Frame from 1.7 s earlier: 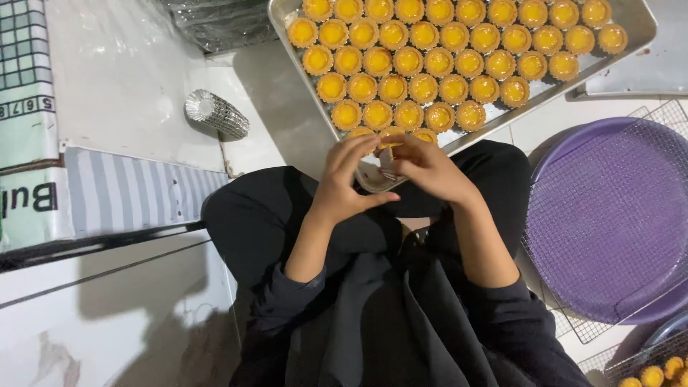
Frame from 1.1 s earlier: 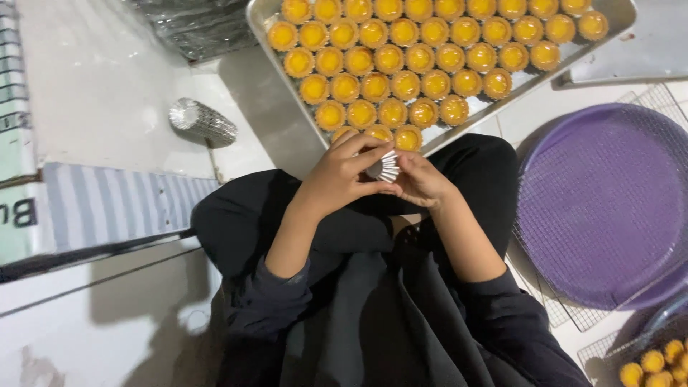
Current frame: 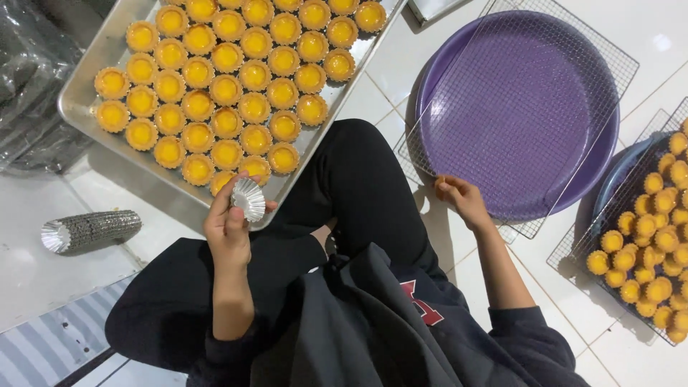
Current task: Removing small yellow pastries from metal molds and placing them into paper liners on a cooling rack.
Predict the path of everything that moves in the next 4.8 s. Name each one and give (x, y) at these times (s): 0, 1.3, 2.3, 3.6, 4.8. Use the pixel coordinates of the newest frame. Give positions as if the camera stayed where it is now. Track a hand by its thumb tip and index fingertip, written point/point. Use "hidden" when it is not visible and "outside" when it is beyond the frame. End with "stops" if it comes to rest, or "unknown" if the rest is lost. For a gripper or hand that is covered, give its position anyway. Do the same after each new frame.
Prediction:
handful of nested fluted metal molds: (247, 199) (165, 225) (226, 204) (136, 224) (258, 220)
small yellow tart: (442, 183) (426, 122) stops
small yellow tart: (224, 184) (224, 184) hidden (452, 137) (445, 142)
left hand: (234, 208)/(241, 175) (130, 229)/(152, 199) (249, 220)/(209, 184) (80, 236)/(125, 200) (274, 239)/(250, 201)
right hand: (440, 185)/(439, 179) (288, 170)/(272, 149) (240, 198)/(225, 187) (443, 150)/(466, 108) (277, 212)/(258, 200)

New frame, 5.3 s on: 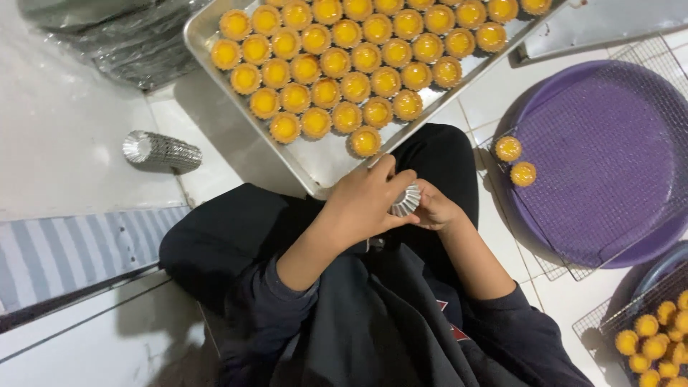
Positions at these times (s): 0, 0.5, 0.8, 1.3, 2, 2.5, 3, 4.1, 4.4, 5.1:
handful of nested fluted metal molds: (404, 199) (413, 182) (314, 157) (278, 157) (278, 152) (304, 147) (347, 170) (265, 147) (261, 152) (212, 156)
small yellow tart: hidden (429, 186) (538, 167) (537, 189) stops
small yellow tart: (364, 141) (364, 141) (364, 141) (364, 141) (364, 141) (356, 135) hidden (551, 218) stops
left hand: (416, 219)/(408, 175) (429, 205)/(427, 158) (299, 147)/(313, 129) (243, 143)/(277, 131) (247, 143)/(278, 130) (338, 152)/(310, 127) (370, 189)/(357, 150) (235, 132)/(265, 120) (236, 139)/(253, 127) (199, 146)/(201, 132)
right hand: (423, 195)/(393, 192) (438, 184)/(407, 177) (519, 180)/(545, 157) (524, 200)/(543, 179) (435, 147)/(452, 124) (352, 152)/(360, 112) (363, 164)/(341, 157) (536, 227)/(560, 207) (453, 145)/(476, 124) (289, 147)/(276, 119)

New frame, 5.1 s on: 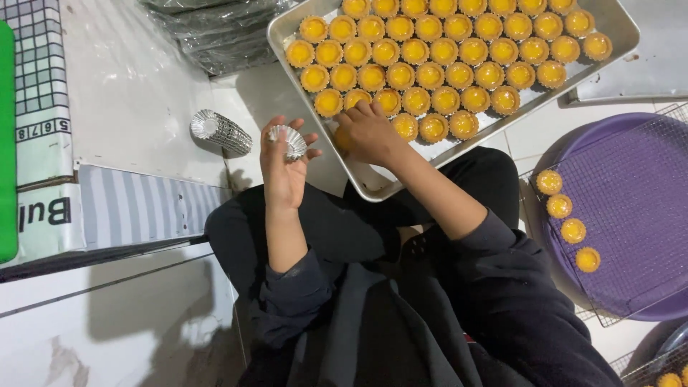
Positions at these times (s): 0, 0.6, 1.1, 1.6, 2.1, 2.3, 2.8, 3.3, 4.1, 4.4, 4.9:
handful of nested fluted metal molds: (287, 143) (385, 184) (377, 160) (353, 149) (332, 140) (312, 133) (311, 140) (396, 187) (455, 208) (354, 141) (324, 139)
small yellow tart: (344, 138) (453, 170) (560, 202) (590, 283) (598, 283) stops
small yellow tart: (378, 130) (378, 130) (378, 130) (378, 130) (378, 130) (378, 130) (367, 141) (417, 187) (514, 242) (622, 301) (613, 303)
left hand: (280, 132)/(281, 120) (405, 208)/(395, 169) (372, 153)/(378, 135) (337, 134)/(357, 127) (302, 126)/(337, 119) (291, 123)/(312, 107) (332, 141)/(314, 121) (415, 209)/(408, 167) (466, 240)/(478, 183) (338, 144)/(362, 115) (293, 128)/(329, 117)
right hand: (347, 149)/(340, 121) (402, 183)/(379, 169) (541, 209)/(549, 194) (571, 284)/(597, 279) (577, 278)/(637, 276) (538, 199)/(566, 179) (375, 152)/(364, 125) (421, 180)/(395, 180) (527, 247)/(493, 226) (598, 301)/(626, 293) (594, 306)/(610, 310)

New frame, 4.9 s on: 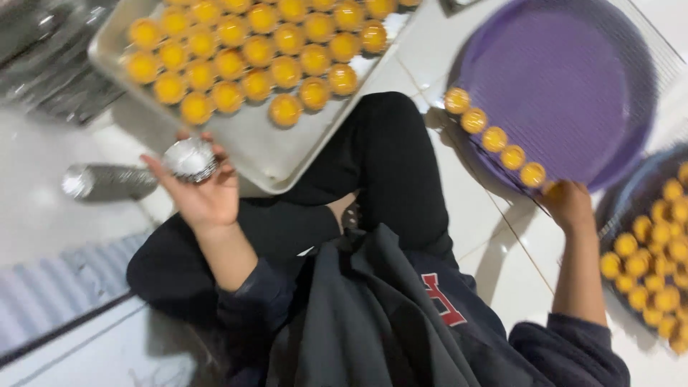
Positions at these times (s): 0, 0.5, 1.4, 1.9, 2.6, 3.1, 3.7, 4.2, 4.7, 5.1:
handful of nested fluted metal molds: (190, 159) (159, 174) (279, 173) (297, 167) (204, 157) (203, 161) (202, 163) (248, 156) (280, 165) (204, 162)
small yellow tart: (285, 110) (285, 110) hidden hidden (480, 73) (470, 81) (464, 83) stops
small yellow tart: (314, 92) (314, 92) (314, 92) (314, 92) (314, 92) (314, 92) (303, 93) (274, 133) (407, 96) (492, 73)
left hand: (144, 164)/(183, 134) (109, 182)/(143, 152) (292, 187)/(273, 154) (306, 187)/(293, 148) (169, 156)/(216, 135) (174, 166)/(202, 133) (182, 158)/(188, 137) (282, 161)/(238, 126) (300, 177)/(275, 143) (183, 168)/(195, 133)
right hand: (537, 198)/(551, 196) (380, 132)/(380, 109) (294, 161)/(274, 152) (322, 148)/(295, 148) (484, 56)/(479, 51) (457, 86)/(467, 61) (314, 85)/(289, 65) (277, 133)/(271, 119) (302, 151)/(280, 151) (468, 78)/(480, 74)

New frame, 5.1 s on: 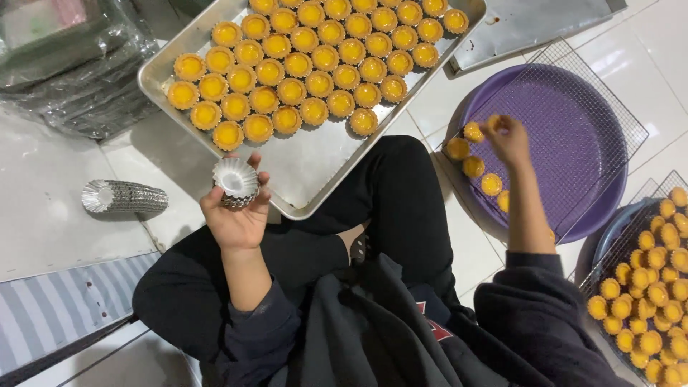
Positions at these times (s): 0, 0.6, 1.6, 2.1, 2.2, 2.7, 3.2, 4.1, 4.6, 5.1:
handful of nested fluted metal molds: (235, 181) (232, 179) (309, 194) (271, 185) (257, 179) (250, 178) (254, 181) (261, 183) (260, 184) (282, 186)
small yellow tart: (498, 125) hidden (491, 151) stops
small yellow tart: (363, 121) (363, 121) (398, 130) (415, 135) (492, 121) (508, 164) (508, 170) stops
small yellow tart: (368, 96) (368, 96) (368, 96) (368, 96) (368, 96) (368, 96) (368, 96) (364, 97) (363, 98) (320, 156)
left hand: (217, 185)/(230, 154) (204, 177)/(221, 154) (323, 213)/(310, 175) (278, 193)/(270, 158) (243, 184)/(258, 149) (227, 174)/(248, 153) (233, 178)/(250, 154) (243, 180)/(256, 156) (250, 185)/(258, 156) (311, 193)/(278, 162)
right hand: (475, 127)/(486, 124) (468, 118)/(486, 102) (327, 186)/(307, 177) (423, 135)/(413, 121) (475, 127)/(481, 120) (497, 167)/(515, 160) (368, 116)/(366, 73) (375, 116)/(359, 78) (373, 108)/(356, 75) (326, 149)/(315, 137)

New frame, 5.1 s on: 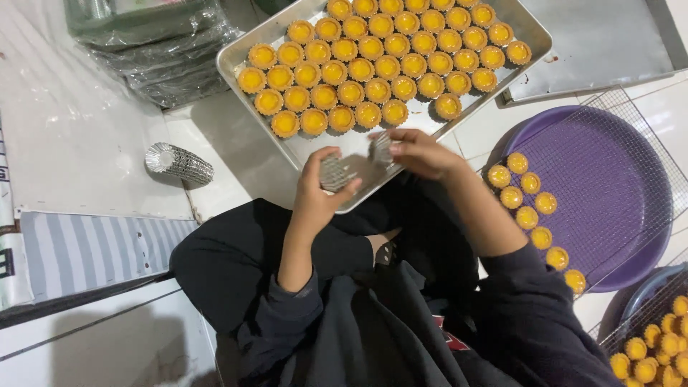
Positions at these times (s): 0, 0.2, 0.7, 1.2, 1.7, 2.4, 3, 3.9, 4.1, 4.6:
handful of nested fluted metal molds: (337, 173) (356, 182) (356, 189) (358, 189) (301, 168) (300, 169) (305, 173) (351, 182) (321, 174) (300, 169)
small yellow tart: (385, 148) (372, 172) (424, 168) (472, 164) (517, 160) (561, 223) (563, 217) stops
small yellow tart: (447, 106) (447, 106) (447, 106) (447, 106) (447, 106) (447, 106) (440, 102) (397, 188) (506, 198) (580, 243)
left hand: (362, 184)/(337, 150) (377, 196)/(359, 162) (372, 206)/(361, 172) (373, 205)/(364, 171) (270, 159)/(301, 143) (275, 161)/(302, 146) (313, 178)/(309, 150) (380, 197)/(360, 163) (307, 170)/(319, 149) (278, 160)/(300, 144)
right hand: (384, 146)/(371, 136) (375, 160)/(356, 167) (377, 179)/(350, 177) (379, 181)/(352, 178) (523, 165)/(514, 155) (548, 229)/(577, 210) (438, 106)/(459, 76) (413, 174)/(377, 179) (521, 187)/(490, 181) (558, 243)/(588, 231)

